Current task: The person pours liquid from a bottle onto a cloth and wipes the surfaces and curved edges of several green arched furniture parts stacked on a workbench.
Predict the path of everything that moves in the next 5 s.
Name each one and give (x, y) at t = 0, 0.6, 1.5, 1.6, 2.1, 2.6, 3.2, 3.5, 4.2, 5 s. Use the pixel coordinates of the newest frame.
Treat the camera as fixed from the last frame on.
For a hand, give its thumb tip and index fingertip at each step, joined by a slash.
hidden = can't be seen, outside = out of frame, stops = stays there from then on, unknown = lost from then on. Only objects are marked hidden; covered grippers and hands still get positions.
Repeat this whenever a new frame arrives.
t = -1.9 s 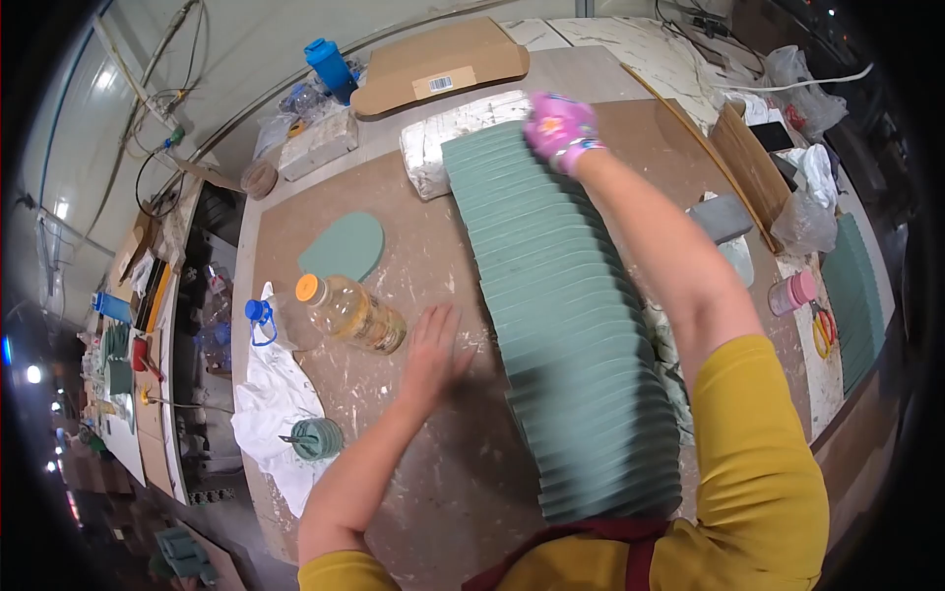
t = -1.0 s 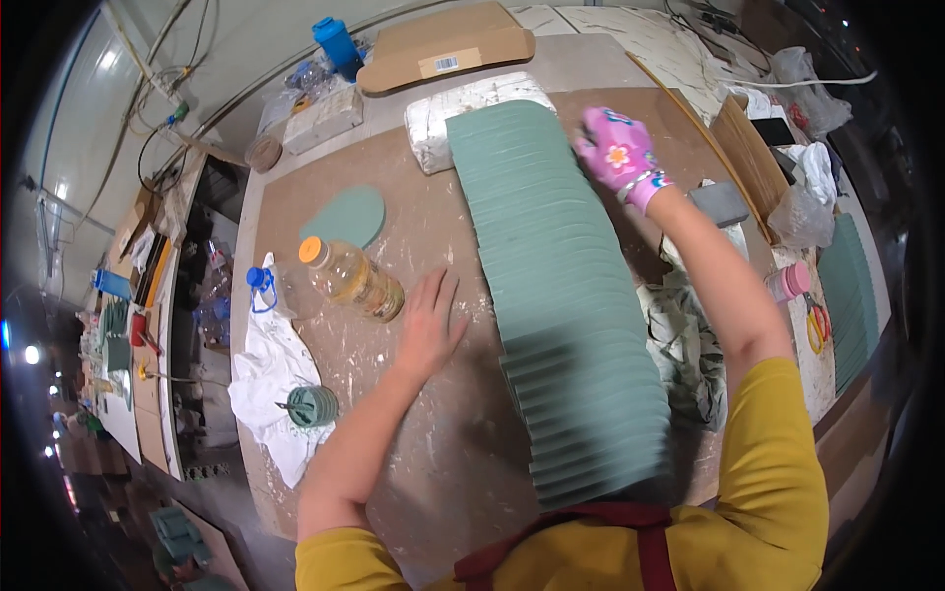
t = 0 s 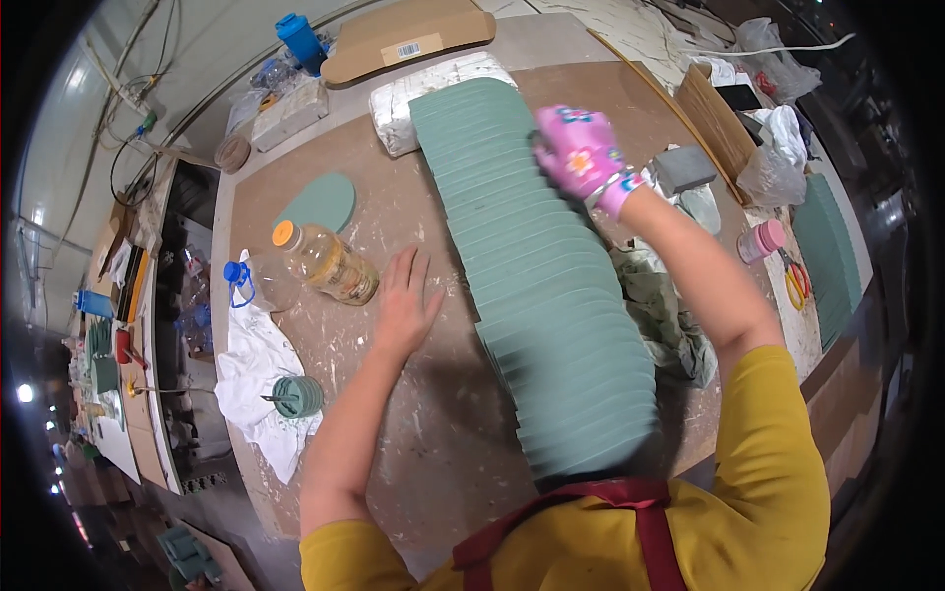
stained white wiping cloth: (664, 310) (664, 310) (664, 310) (664, 310) (664, 310) (664, 310) (664, 310) (664, 310) (667, 283) (537, 400)
small gray sanding block: (537, 142) (566, 166) (365, 395) (339, 424) (591, 242) (368, 448) (330, 423) (325, 429) (309, 451) (309, 451)
left hand: (439, 292)/(424, 255) (432, 288)/(419, 254) (508, 482)/(510, 475) (493, 495)/(492, 487) (557, 477)/(497, 423) (566, 458)/(531, 409) (574, 450)/(547, 408) (569, 454)/(517, 408) (568, 457)/(509, 414) (557, 457)/(541, 433)
right hand: (537, 144)/(546, 135) (567, 164)/(573, 157) (366, 418)/(373, 395) (344, 443)/(347, 421) (581, 250)/(595, 233) (375, 459)/(373, 442) (323, 435)/(320, 417) (298, 451)/(298, 437) (688, 307)/(690, 283) (504, 461)/(497, 454)

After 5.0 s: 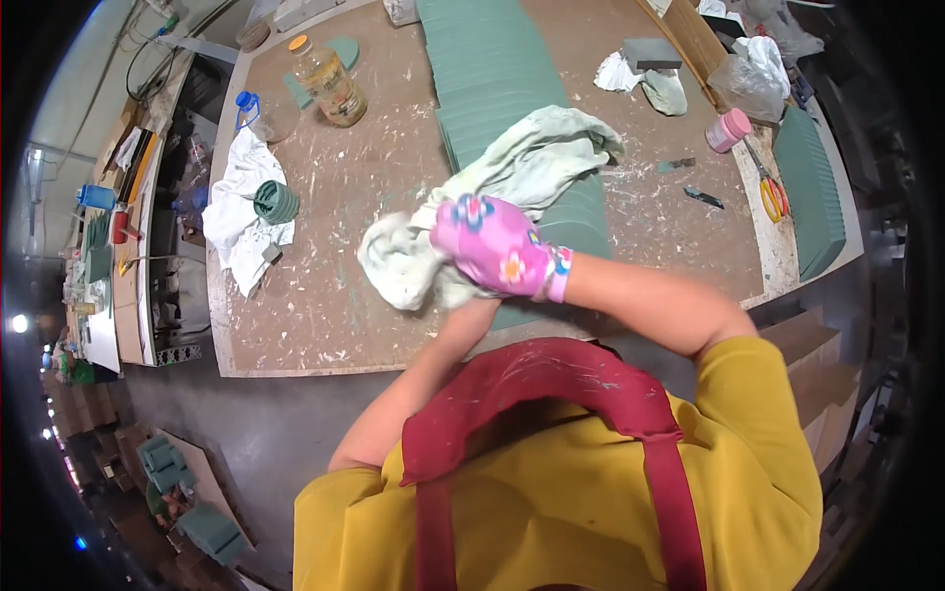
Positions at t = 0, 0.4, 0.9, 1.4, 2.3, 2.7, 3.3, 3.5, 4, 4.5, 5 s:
stained white wiping cloth: (487, 185) (565, 176) (489, 153) (573, 155) (578, 142) (585, 148) (594, 170) (575, 162) (633, 198) (607, 176) (616, 185)
left hand: (511, 287)/(499, 263) (529, 266)/(471, 206) (514, 273)/(495, 239) (522, 264)/(493, 214) (516, 253)/(461, 197) (518, 249)/(455, 193) (515, 255)/(453, 199) (516, 251)/(453, 198) (502, 260)/(454, 199) (504, 262)/(491, 226) (508, 259)/(495, 224)
right hand: (451, 249)/(444, 237) (574, 205)/(580, 168) (526, 235)/(498, 203) (558, 228)/(542, 203) (570, 193)/(557, 170) (599, 183)/(594, 154) (594, 231)/(583, 202) (575, 230)/(558, 201) (644, 226)/(647, 203) (599, 243)/(585, 212) (591, 253)/(582, 236)

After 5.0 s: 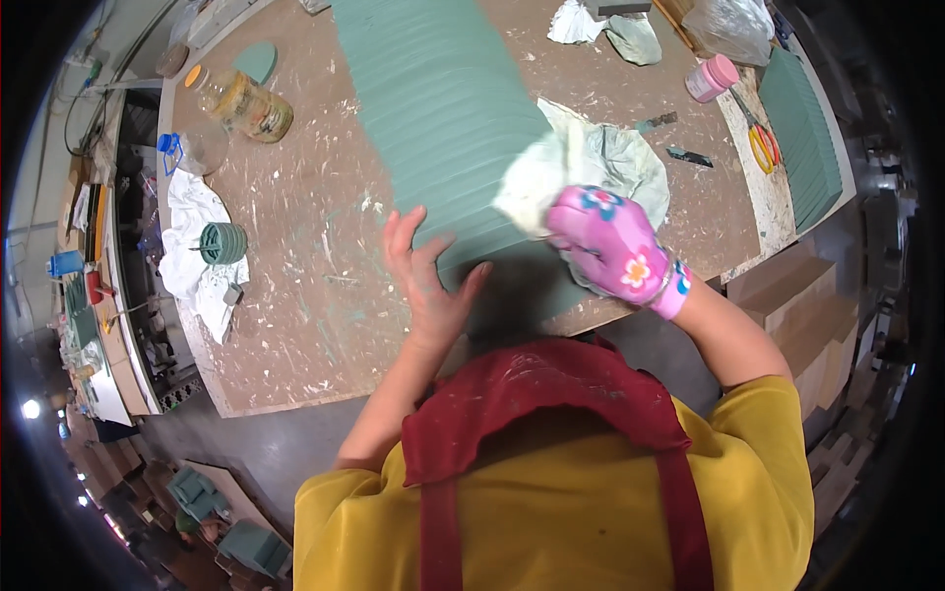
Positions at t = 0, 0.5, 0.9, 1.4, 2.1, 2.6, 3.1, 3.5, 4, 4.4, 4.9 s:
stained white wiping cloth: (583, 170) (568, 171) (612, 191) (609, 197) (598, 206) (558, 224) (620, 185) (590, 172) (390, 152) (603, 128) (555, 101)
pair of green arched panels: (520, 287) (520, 287) (520, 287) (522, 291) (515, 319) (512, 344) (517, 309) (497, 287) (508, 289) stops
left hand: (471, 262)/(447, 234) (490, 265)/(442, 229) (485, 295)/(439, 234) (479, 307)/(448, 268) (492, 341)/(472, 309) (503, 355)/(483, 331) (489, 334)/(461, 302) (458, 282)/(407, 233) (479, 283)/(457, 259) (487, 279)/(410, 227) (479, 290)/(410, 231)
right hand: (562, 249)/(549, 233) (565, 230)/(560, 214) (582, 275)/(598, 214) (616, 256)/(621, 217) (561, 279)/(562, 262) (553, 324)/(533, 290) (652, 215)/(653, 166) (602, 212)/(605, 174) (408, 268)/(367, 225) (633, 135)/(619, 113) (566, 129)/(558, 110)

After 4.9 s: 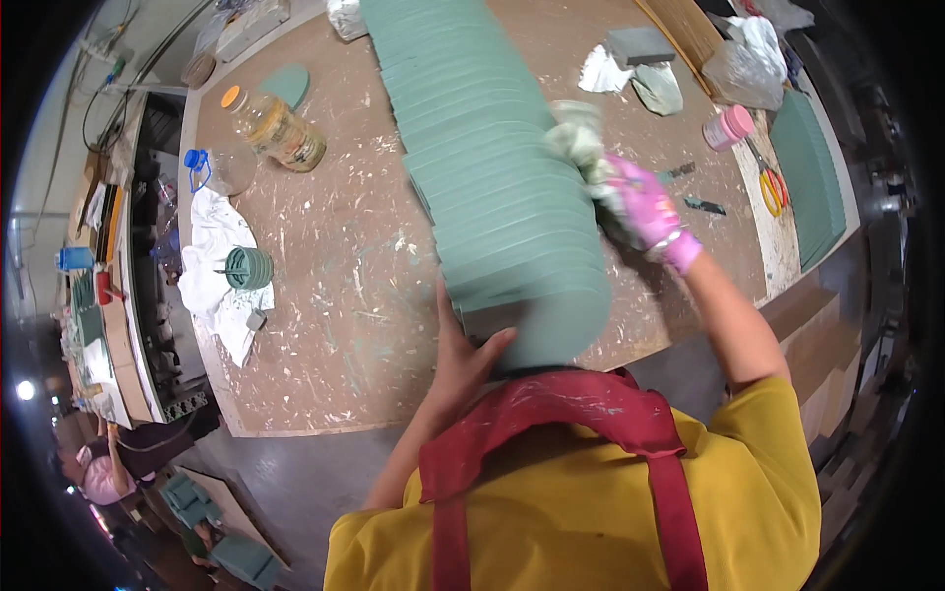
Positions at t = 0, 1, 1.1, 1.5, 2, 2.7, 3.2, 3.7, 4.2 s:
stained white wiping cloth: (586, 155) (452, 121) (445, 123) (462, 102) (460, 94) (462, 85) (344, 166) (346, 127) (531, 68)
left hand: (507, 334)/(443, 274) (461, 193)/(422, 151) (468, 202)/(443, 166) (460, 174)/(432, 143) (464, 168)/(408, 128) (453, 148)/(436, 126) (449, 151)/(424, 131) (437, 146)/(414, 111) (426, 78)/(391, 61)
right hand: (596, 184)/(587, 163) (480, 155)/(458, 108) (480, 163)/(456, 120) (486, 134)/(476, 105) (474, 111)/(467, 60) (560, 75)/(540, 55) (349, 121)/(341, 119) (361, 79)/(329, 67) (549, 55)/(531, 38)

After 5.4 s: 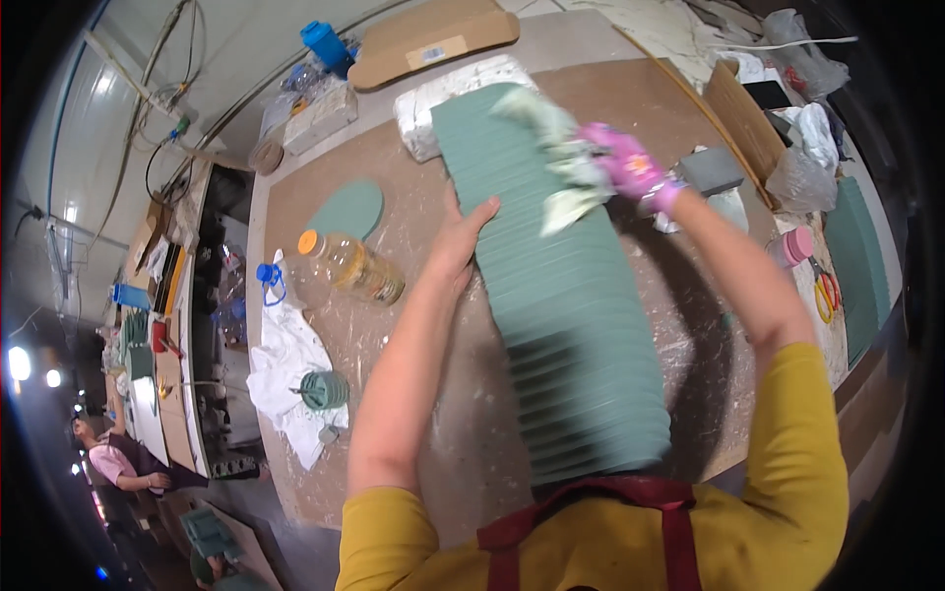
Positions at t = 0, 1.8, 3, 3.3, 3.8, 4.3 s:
stained white wiping cloth: (564, 160) (603, 123) (557, 102) (434, 114) (547, 96) (736, 392)
left hand: (500, 197)/(473, 175) (496, 182)/(457, 159) (496, 181)/(456, 158) (493, 184)/(453, 160) (494, 184)/(459, 156) (480, 334)/(451, 285)
right hand: (593, 163)/(579, 141) (613, 114)/(599, 107) (534, 70)/(532, 67) (489, 126)/(468, 109) (567, 112)/(562, 97) (762, 387)/(753, 362)

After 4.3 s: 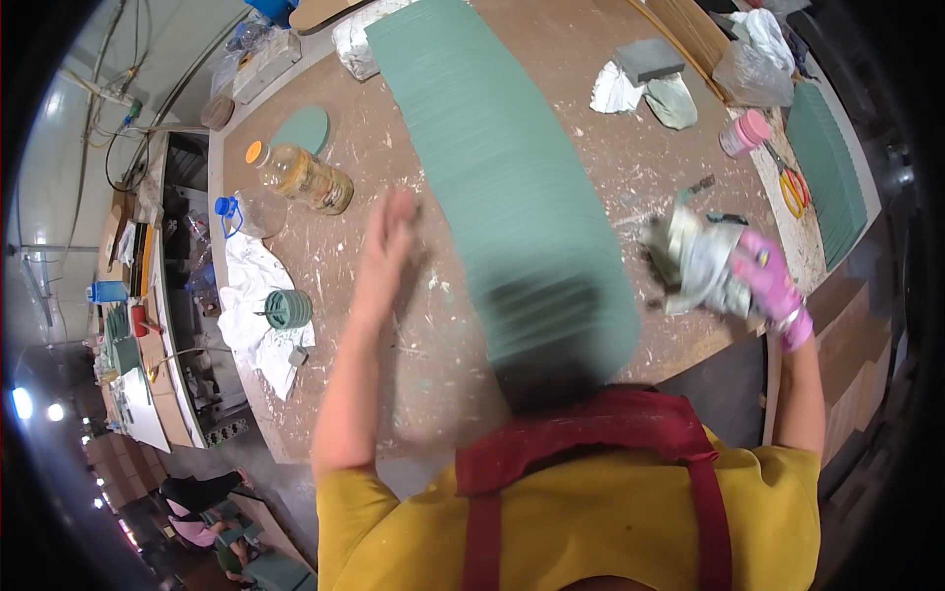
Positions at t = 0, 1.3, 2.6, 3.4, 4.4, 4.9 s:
stained white wiping cloth: (701, 266) (622, 200) (527, 192) (612, 127) (439, 113) (443, 112)
pair of green arched panels: (561, 378) (561, 325) (571, 321) stops
stack of green arched panels: (509, 185) (489, 162) stops
left hand: (418, 219)/(390, 184) (524, 337)/(487, 313) (537, 313)/(485, 238) (452, 196)/(380, 169) (472, 165)/(425, 137) (424, 174)/(382, 162)
right hand: (729, 257)/(716, 236) (622, 247)/(619, 218) (544, 277)/(528, 236) (636, 117)/(624, 84) (441, 131)/(416, 121) (430, 90)/(419, 66)

